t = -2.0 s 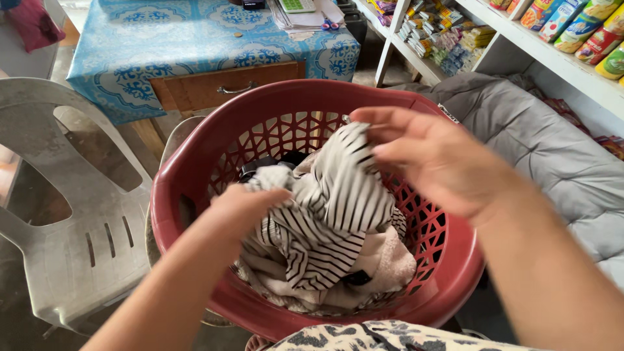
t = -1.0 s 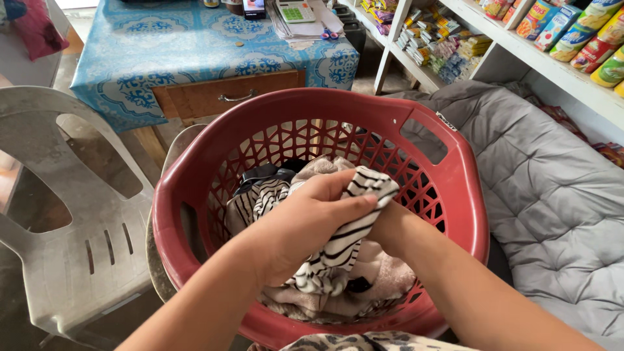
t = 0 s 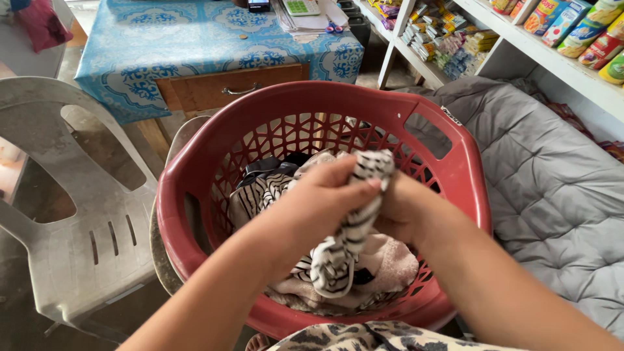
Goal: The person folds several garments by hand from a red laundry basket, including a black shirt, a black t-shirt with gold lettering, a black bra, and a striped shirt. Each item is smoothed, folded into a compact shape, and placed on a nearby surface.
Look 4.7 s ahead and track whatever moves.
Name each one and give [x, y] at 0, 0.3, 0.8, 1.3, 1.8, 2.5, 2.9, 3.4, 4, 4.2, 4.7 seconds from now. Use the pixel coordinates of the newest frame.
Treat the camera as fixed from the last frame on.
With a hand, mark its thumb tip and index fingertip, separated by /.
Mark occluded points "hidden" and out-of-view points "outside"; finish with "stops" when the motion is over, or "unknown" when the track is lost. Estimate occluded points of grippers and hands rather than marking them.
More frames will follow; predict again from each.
black-and-white striped garment: [336, 222] [333, 208] [342, 213] [323, 201] [346, 202] [355, 226] [373, 213] [348, 180] [344, 212] [337, 198] [371, 164]
left hand: [376, 182]/[389, 181] [419, 228]/[420, 217] [349, 166]/[364, 167] [298, 145]/[316, 140] [407, 222]/[425, 213] [311, 230]/[322, 155] [287, 217]/[293, 190] [232, 180]/[247, 168] [281, 190]/[284, 163] [365, 228]/[371, 190] [314, 135]/[302, 122]
right hand: [342, 180]/[327, 184] [343, 188]/[327, 193] [340, 184]/[324, 194] [381, 167]/[372, 169] [331, 211]/[319, 212] [375, 180]/[362, 179] [434, 157]/[420, 156] [614, 72]/[589, 66] [440, 126]/[431, 130] [399, 123]/[395, 115] [548, 57]/[547, 44]

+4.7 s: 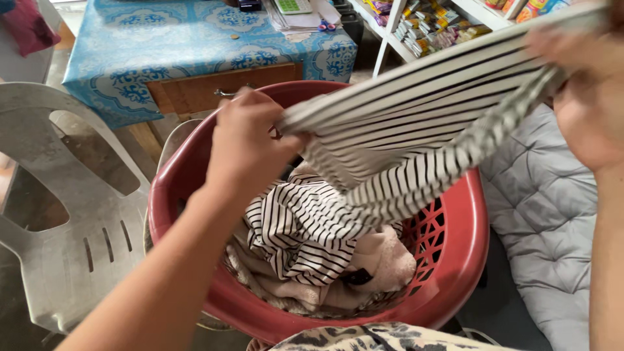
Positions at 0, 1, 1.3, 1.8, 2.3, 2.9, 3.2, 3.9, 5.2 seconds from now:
black-and-white striped garment: [366, 171] [331, 220] [309, 227] [312, 223] [355, 194] [339, 166] [333, 153] [322, 215] [328, 156]
left hand: [307, 143]/[294, 130] [274, 210]/[264, 217] [302, 219]/[298, 216] [299, 195]/[299, 201] [335, 216]/[324, 170] [242, 129]/[242, 105] [234, 134]/[236, 119] [337, 192]/[326, 162] [261, 143]/[262, 128]
right hand: [541, 60]/[539, 47] [393, 152]/[417, 129] [330, 246]/[338, 203] [332, 250]/[341, 194] [360, 172]/[350, 181] [446, 148]/[447, 131] [420, 140]/[431, 131] [335, 167]/[329, 132] [443, 118]/[414, 110]

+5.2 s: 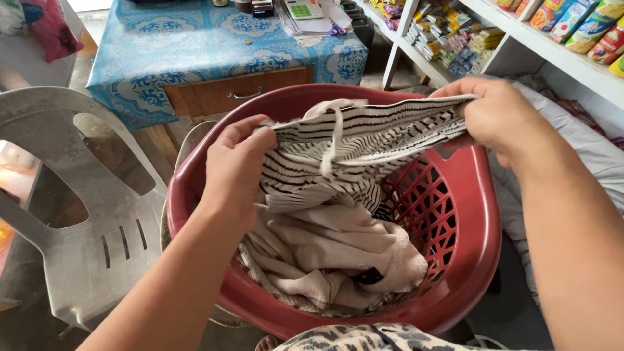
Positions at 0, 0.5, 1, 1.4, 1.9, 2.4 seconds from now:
black-and-white striped garment: [341, 151] [333, 148] [322, 213] [341, 196] [356, 191] [328, 199]
left hand: [276, 137]/[277, 123] [254, 157]/[251, 117] [266, 249]/[282, 236] [277, 256]/[281, 230] [289, 209]/[318, 199] [280, 177]/[295, 201]
right hand: [457, 114]/[427, 106] [464, 110]/[470, 104] [428, 260]/[395, 240] [444, 173]/[441, 162] [464, 170]/[452, 168] [435, 208]/[425, 195]

